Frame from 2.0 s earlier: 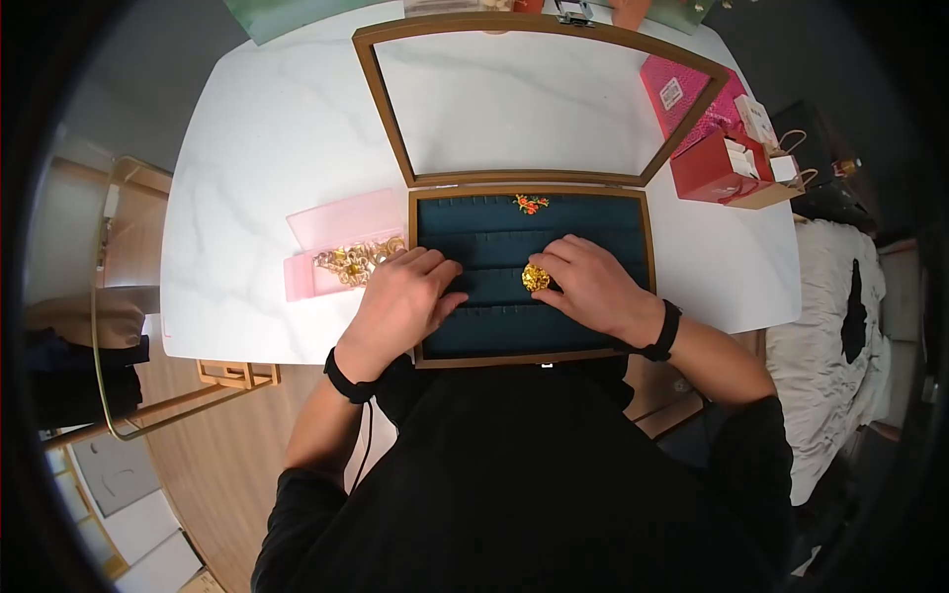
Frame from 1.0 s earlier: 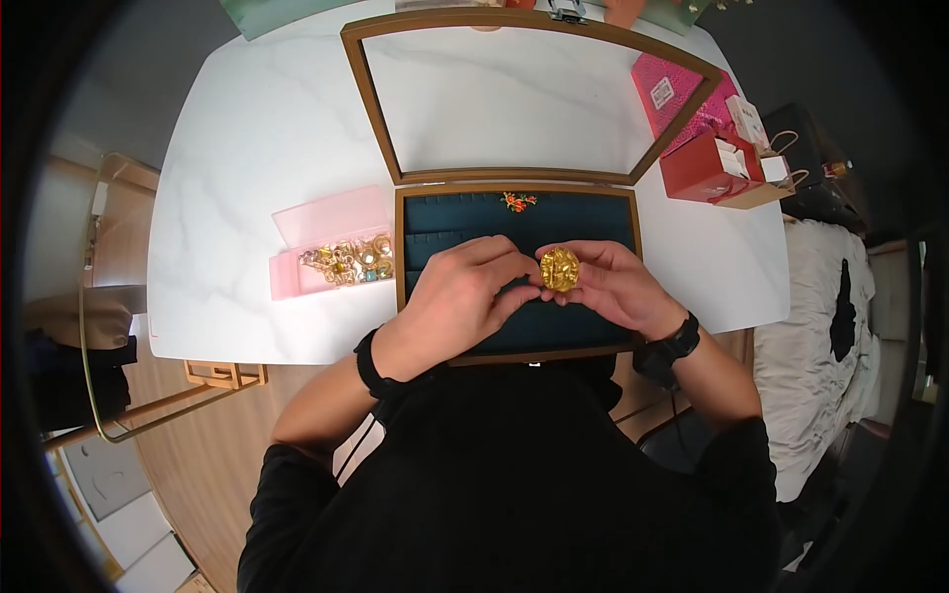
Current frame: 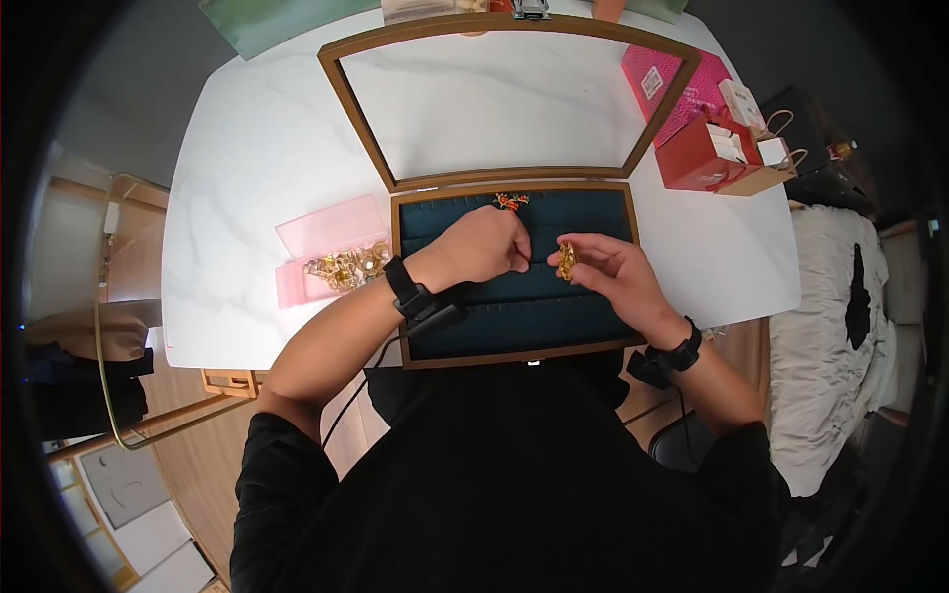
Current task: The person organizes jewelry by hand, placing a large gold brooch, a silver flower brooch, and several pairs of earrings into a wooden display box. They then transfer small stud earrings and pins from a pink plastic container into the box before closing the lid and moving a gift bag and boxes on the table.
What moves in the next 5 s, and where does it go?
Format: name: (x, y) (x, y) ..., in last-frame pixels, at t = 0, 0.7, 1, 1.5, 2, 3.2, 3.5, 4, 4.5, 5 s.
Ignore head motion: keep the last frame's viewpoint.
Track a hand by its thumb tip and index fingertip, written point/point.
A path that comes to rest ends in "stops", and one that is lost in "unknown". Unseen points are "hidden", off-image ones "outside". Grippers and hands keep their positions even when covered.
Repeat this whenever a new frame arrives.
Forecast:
large round gold brooch: (566, 261) (570, 260) (570, 261) (568, 261) (562, 261) (518, 279) stops
left hand: (519, 266)/(521, 259) (515, 261)/(520, 257) (513, 268)/(520, 264) (506, 266)/(521, 258) (501, 272)/(519, 258) (496, 266)/(505, 254) (495, 268)/(506, 254) (495, 266)/(507, 248) (491, 270)/(510, 252) (489, 271)/(508, 255)
right hand: (571, 269)/(556, 240) (583, 262)/(555, 239) (583, 263)/(553, 239) (582, 263)/(551, 238) (564, 274)/(550, 237) (523, 298)/(513, 262) (525, 295)/(518, 262) (522, 291)/(512, 256) (524, 291)/(514, 259) (521, 297)/(514, 267)

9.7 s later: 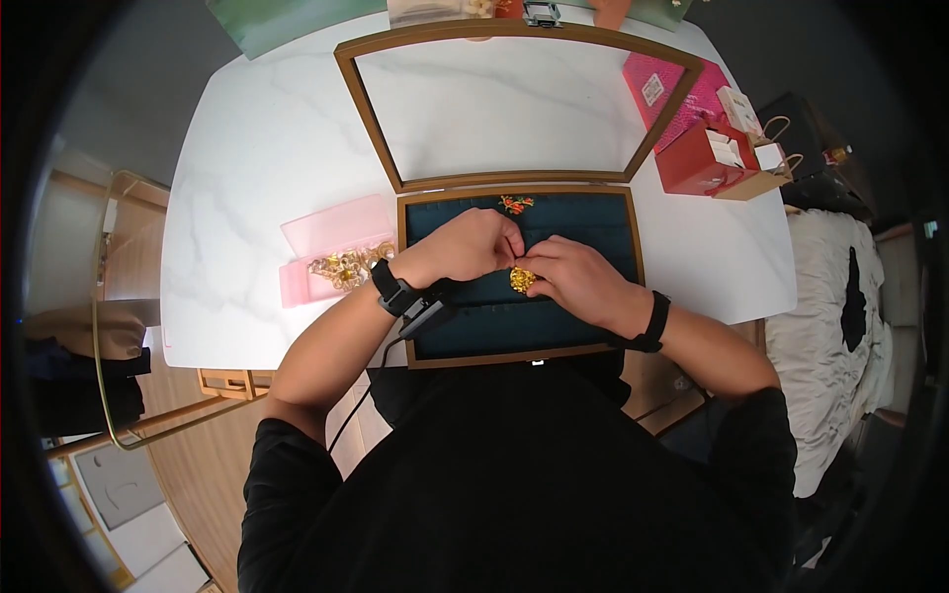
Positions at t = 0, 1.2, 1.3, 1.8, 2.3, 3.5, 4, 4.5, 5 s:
left hand: (506, 265)/(512, 256) (517, 295)/(533, 263) (517, 297)/(537, 265) (511, 297)/(537, 270) (484, 293)/(511, 250) (337, 282)/(348, 256) (342, 282)/(344, 261) (337, 286)/(337, 259) (333, 269)/(332, 261)
right hand: (533, 296)/(520, 270) (549, 286)/(547, 258) (555, 283)/(553, 257) (559, 280)/(555, 263) (564, 281)/(560, 260) (547, 306)/(549, 286) stops

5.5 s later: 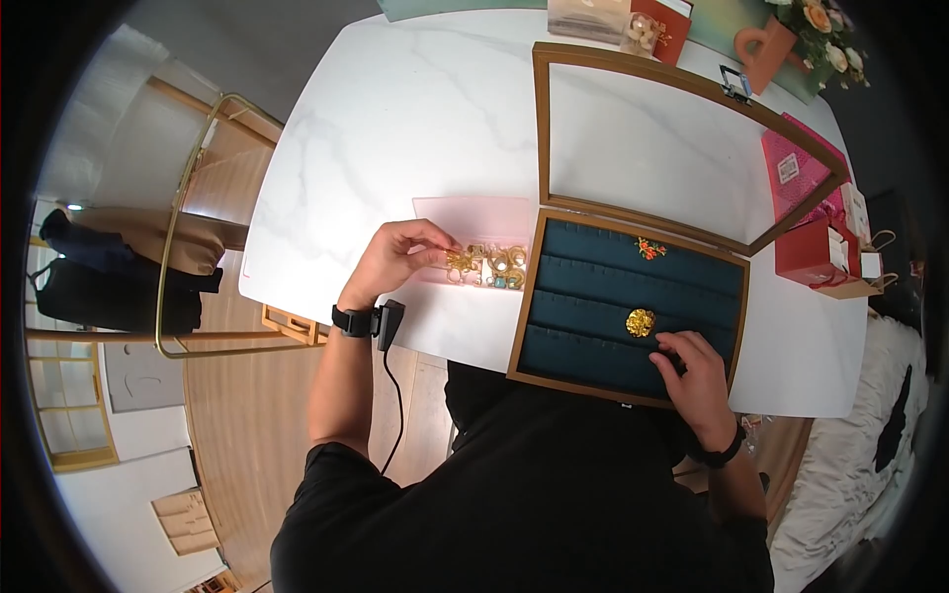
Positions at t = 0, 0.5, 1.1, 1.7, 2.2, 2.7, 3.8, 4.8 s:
silver and gold flower brooch: (461, 261) (601, 322) (636, 321) (634, 348) (640, 364) (642, 369) (642, 330) (640, 281)
left hand: (446, 255)/(450, 248) (586, 308)/(597, 299) (621, 313)/(630, 299) (628, 332)/(639, 328) (621, 362)/(645, 349) (625, 372)/(646, 355) (632, 324)/(635, 318) (638, 266)/(639, 261)
right hand: (655, 357)/(661, 338) (631, 360)/(638, 339) (643, 330)/(637, 331) (640, 361)/(649, 340) (645, 376)/(654, 354) (651, 380)/(658, 357) (651, 338)/(646, 325) (660, 277)/(656, 275)

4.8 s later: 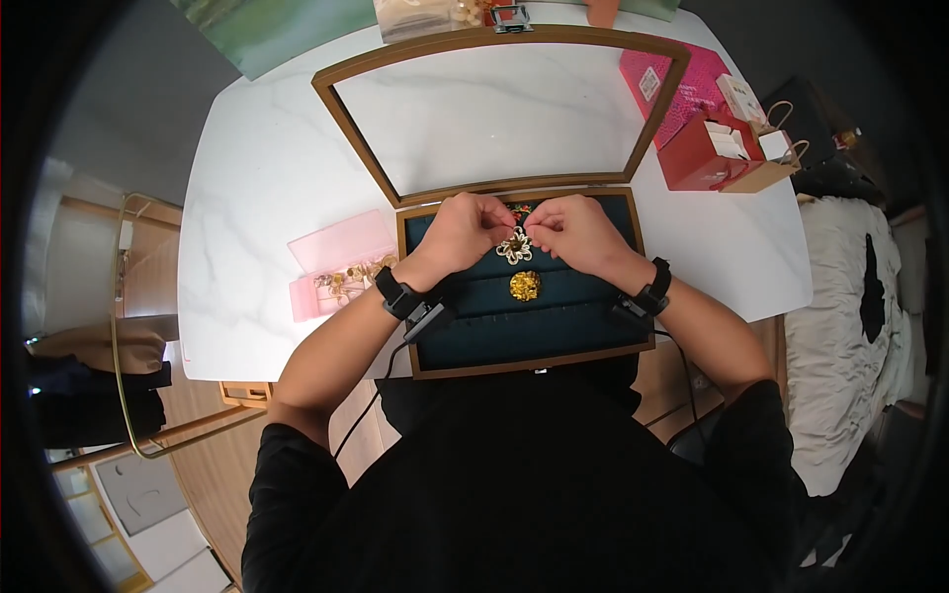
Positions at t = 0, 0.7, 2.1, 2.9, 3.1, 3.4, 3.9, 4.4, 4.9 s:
left hand: (508, 233)/(508, 228) (507, 235)/(505, 227) (504, 245)/(511, 231) (505, 244)/(514, 232) (505, 245)/(514, 234) (493, 250)/(500, 231) (492, 251)/(498, 234) (492, 250)/(495, 240) (493, 248)/(494, 242)
right hand: (533, 235)/(529, 235) (538, 239)/(538, 234) (537, 242)/(535, 238) (540, 245)/(538, 240) (540, 248)/(538, 243) (544, 251)/(542, 245) (517, 258)/(516, 232) (513, 264)/(509, 239) (514, 267)/(514, 243)

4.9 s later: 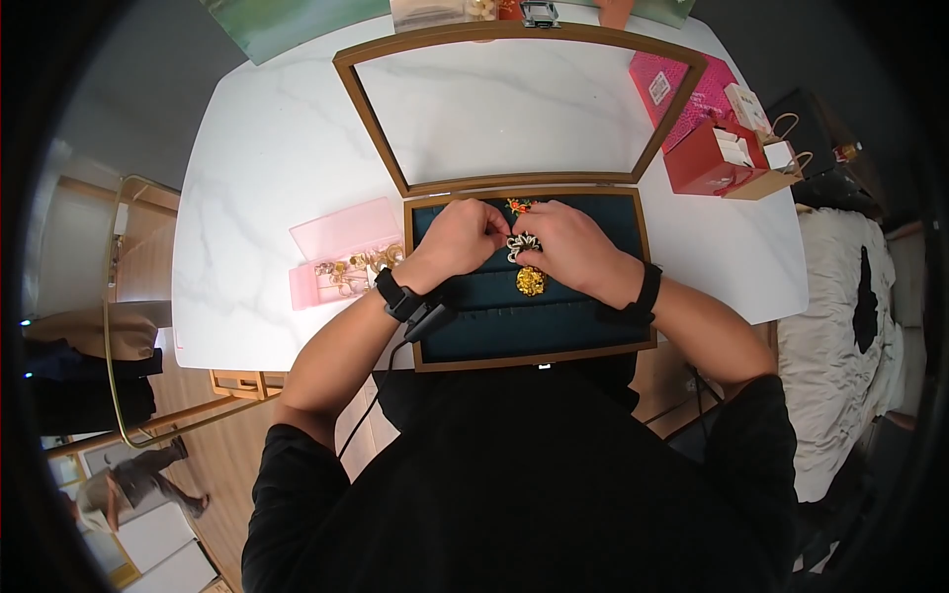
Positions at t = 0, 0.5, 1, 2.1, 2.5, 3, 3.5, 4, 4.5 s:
right hand: (522, 261)/(522, 237) (539, 248)/(534, 225) (549, 242)/(547, 230) (542, 237)/(539, 225) (540, 240)/(539, 231) (549, 240)/(548, 237) (545, 239)/(545, 237) (548, 239)/(549, 237) (555, 237)/(552, 235)

